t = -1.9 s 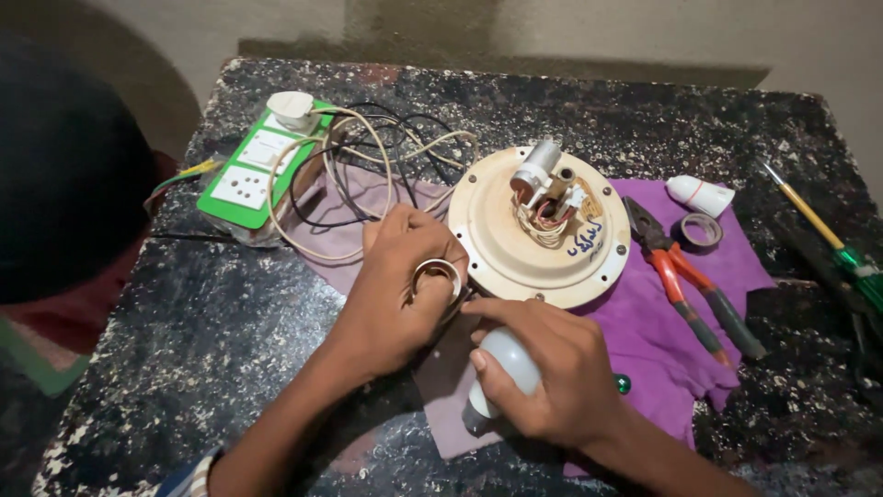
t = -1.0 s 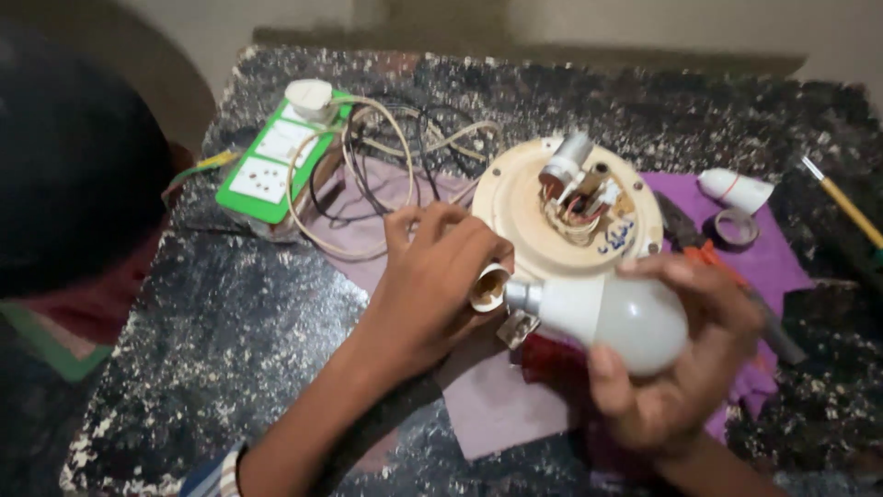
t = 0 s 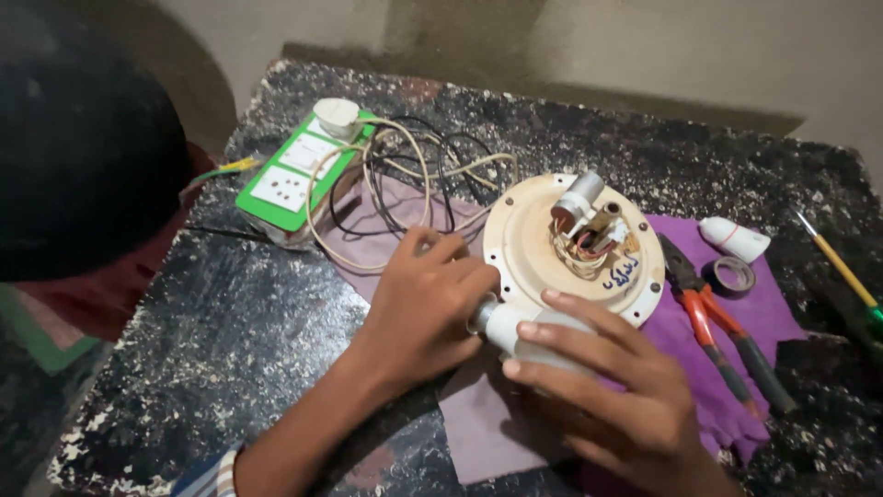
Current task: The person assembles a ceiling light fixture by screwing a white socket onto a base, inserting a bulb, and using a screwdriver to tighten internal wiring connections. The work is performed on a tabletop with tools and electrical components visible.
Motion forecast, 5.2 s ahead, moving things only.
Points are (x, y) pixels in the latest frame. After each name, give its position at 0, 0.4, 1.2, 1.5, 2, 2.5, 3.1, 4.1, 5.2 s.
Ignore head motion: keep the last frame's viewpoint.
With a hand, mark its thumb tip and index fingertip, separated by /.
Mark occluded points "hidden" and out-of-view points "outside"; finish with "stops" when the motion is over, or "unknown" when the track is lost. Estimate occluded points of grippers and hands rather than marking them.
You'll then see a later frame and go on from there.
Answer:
white light bulb: (541, 338) (532, 352) (540, 356) (488, 231) (394, 194) (433, 168) (444, 220) stops
white wired bulb holder: (480, 316) (468, 303) (445, 277) (434, 266) (384, 257) (374, 264) (365, 270) stops
large green-handled screwdriver with yellow shaft: (855, 286) (855, 286) (855, 286) (855, 286) (855, 286) (855, 286) (882, 277) (781, 261) (679, 322)
left hand: (476, 328)/(481, 298) (489, 335)/(486, 309) (478, 316)/(486, 290) (456, 274)/(442, 230) (429, 249)/(333, 163) (448, 235)/(392, 133) (555, 229)/(577, 184) (601, 258)/(618, 235) (622, 290)/(659, 266)
right hand: (522, 406)/(518, 359) (530, 403)/(520, 353) (546, 380)/(570, 313) (710, 309)/(716, 256) (799, 263)/(766, 247) outside outside (785, 268)/(791, 258) (660, 334)/(691, 303)

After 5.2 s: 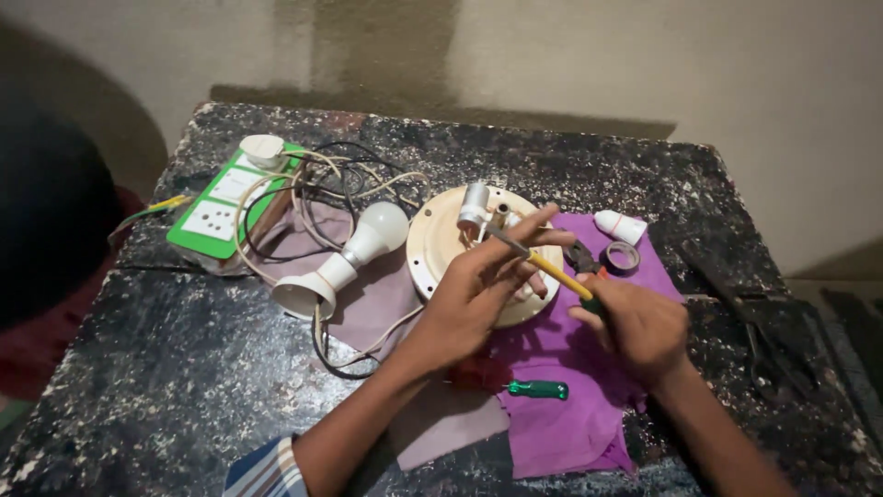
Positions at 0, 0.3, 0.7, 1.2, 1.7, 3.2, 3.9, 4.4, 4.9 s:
large green-handled screwdriver with yellow shaft: (585, 295) (561, 284) (645, 273) (575, 302) (570, 298) (552, 277) (503, 219) (441, 227) (456, 264)
left hand: (530, 269)/(557, 247) (490, 228)/(505, 239) (430, 227)/(433, 216) (505, 313)/(503, 294) (493, 336)/(500, 296) (535, 309)/(526, 280) (450, 220)/(486, 249) (449, 227)/(481, 256) (466, 241)/(488, 261)
right hand: (574, 309)/(592, 278) (561, 303)/(575, 280) (630, 272)/(644, 265) (570, 315)/(593, 300) (563, 312)/(588, 298) (619, 308)/(665, 239) (663, 197)/(584, 192) (626, 212)/(551, 200) (570, 241)/(520, 197)

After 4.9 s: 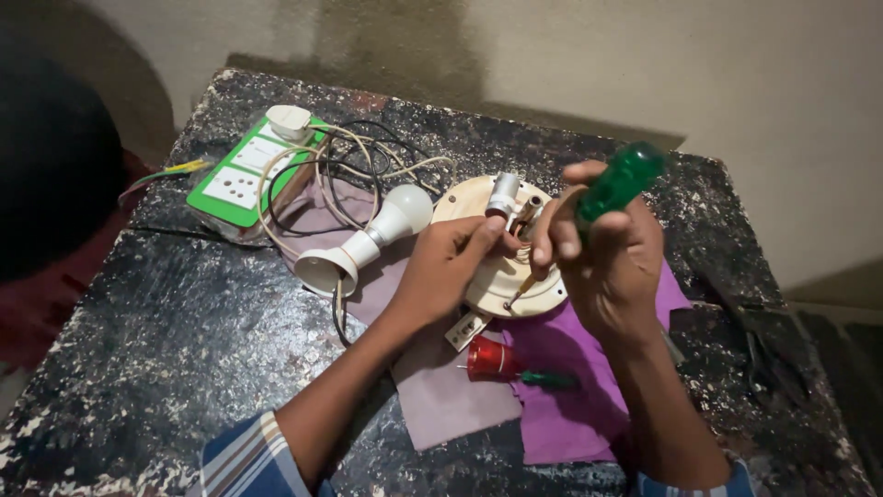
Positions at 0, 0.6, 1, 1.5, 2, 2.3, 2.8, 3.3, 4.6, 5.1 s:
large green-handled screwdriver with yellow shaft: (579, 221) (602, 234) (647, 227) (696, 235) (730, 243) (742, 267) (694, 281) (587, 274) (534, 322) (495, 330)
round cream motor base with capacitor: (505, 246) (500, 246) (508, 245) (509, 244) (527, 237) (522, 231) (505, 229) (507, 228) (506, 230) (513, 229)
left hand: (499, 223)/(514, 245) (500, 232)/(508, 246) (479, 208)/(501, 238) (482, 210)/(491, 184) (422, 174)/(466, 200) (443, 187)/(477, 190) (420, 184)/(441, 164) (432, 188)/(457, 179) (440, 189)/(468, 190) (464, 204)/(459, 177)
right hand: (629, 223)/(571, 180) (707, 223)/(604, 263) (751, 202)/(643, 250) (775, 191)/(727, 216) (831, 214)/(761, 216) (870, 270)/(781, 223) (768, 307)/(704, 265) (615, 311)/(601, 265) (513, 368)/(532, 327) (478, 373)/(493, 326)

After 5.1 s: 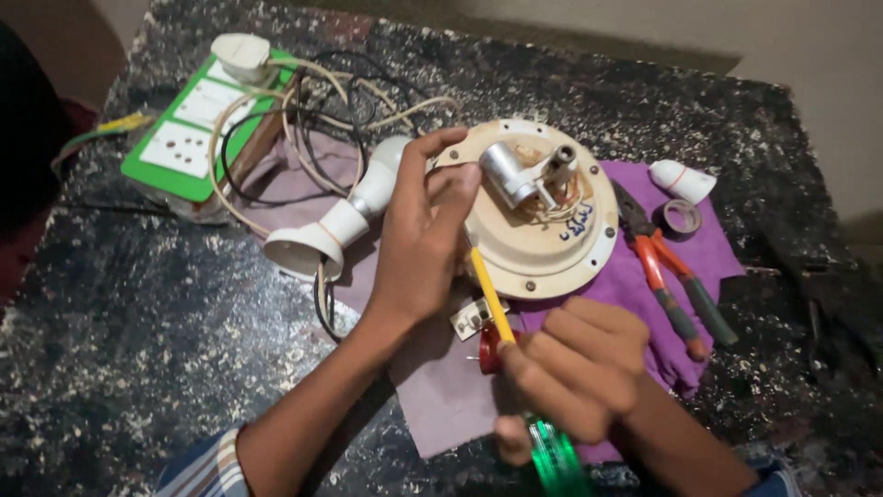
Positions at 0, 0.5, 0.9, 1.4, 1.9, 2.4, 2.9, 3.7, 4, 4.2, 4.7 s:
large green-handled screwdriver with yellow shaft: (509, 345) (634, 331) (713, 285) (665, 279) (642, 284) (761, 309) (752, 281) (566, 382) (551, 393) (576, 373) (556, 379)
round cream motor base with capacitor: (531, 208) (534, 206) (532, 203) (533, 208) (531, 204) (528, 206) (534, 215) (512, 220) stops
left hand: (467, 175)/(460, 137) (473, 170)/(471, 145) (485, 176)/(492, 159) (479, 175)/(494, 166) (486, 175)/(504, 179) (497, 187)/(514, 188) (544, 225)/(541, 163) (506, 229)/(516, 150) (508, 233)/(511, 155) (508, 233)/(513, 149) (508, 236)/(512, 147)
right hand: (488, 405)/(506, 338) (667, 342)/(658, 322) (737, 266)/(730, 272) (708, 252)/(705, 282) (679, 283)/(701, 324) (775, 290)/(777, 307) (791, 258)/(805, 257) (541, 452)/(576, 391) (527, 475)/(563, 390) (545, 449)/(585, 381) (542, 415)/(555, 370)

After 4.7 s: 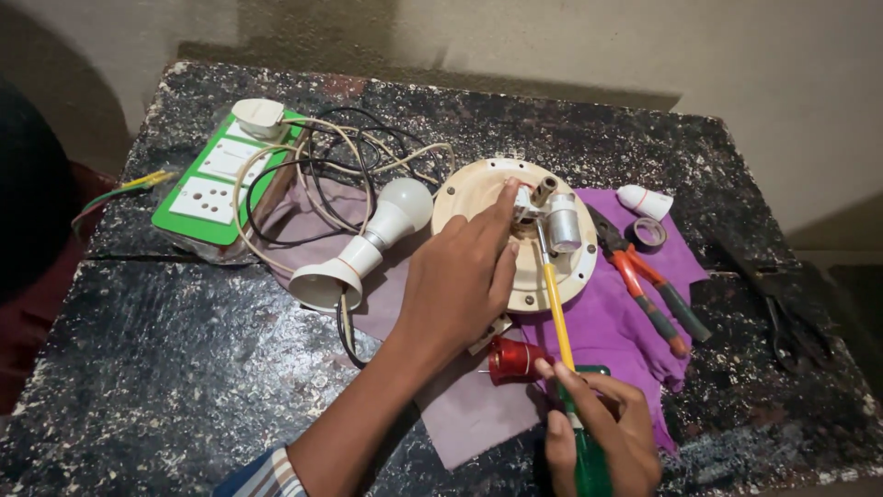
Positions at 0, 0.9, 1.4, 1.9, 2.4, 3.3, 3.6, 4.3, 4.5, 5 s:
large green-handled screwdriver with yellow shaft: (568, 373) (562, 371) (556, 371) (556, 368) (557, 366) (560, 360) (561, 358) (575, 351) (579, 362) (561, 369)
left hand: (513, 249)/(511, 173) (513, 251)/(511, 182) (512, 251)/(510, 181) (513, 250)/(512, 182) (512, 253)/(512, 179) (513, 251)/(511, 177) (514, 250)/(513, 174) (512, 237)/(508, 195) (536, 258)/(516, 266) (574, 274)/(545, 285)
right hand: (560, 407)/(567, 363) (549, 407)/(554, 360) (539, 406)/(548, 360) (541, 408)/(548, 356) (544, 404)/(550, 357) (547, 406)/(555, 355) (550, 407)/(559, 355) (567, 398)/(582, 348) (572, 411)/(588, 356) (567, 441)/(590, 365)

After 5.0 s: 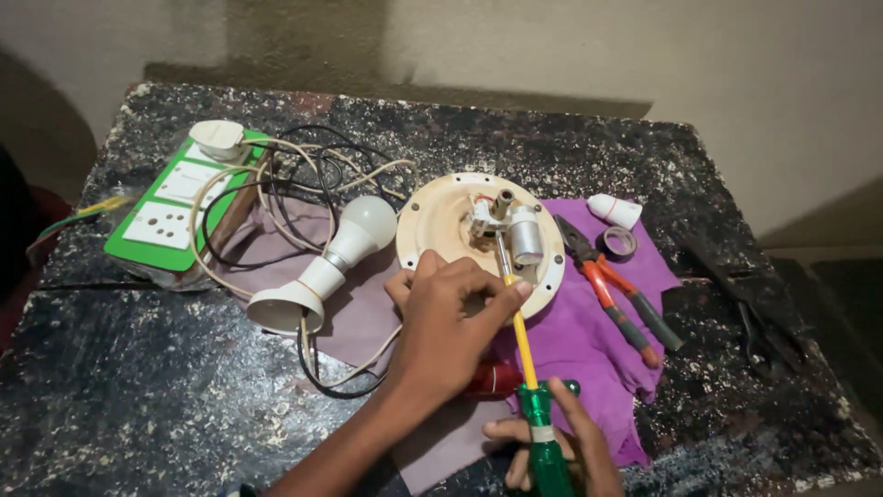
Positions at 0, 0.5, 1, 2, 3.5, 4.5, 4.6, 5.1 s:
large green-handled screwdriver with yellow shaft: (533, 389) (557, 386) (564, 369) (604, 377) (599, 381) (588, 380) stops
left hand: (531, 296)/(506, 307) (488, 271)/(481, 196) (502, 256)/(478, 190) (494, 246)/(495, 199) (492, 247)/(498, 203) (496, 256)/(493, 210) stops
right hand: (539, 465)/(562, 384) (561, 435)/(595, 405) (570, 426)/(590, 388) (622, 429)/(633, 388) (616, 429)/(620, 386) (609, 407)/(580, 400) (603, 408)/(588, 414) (594, 415)/(601, 355)

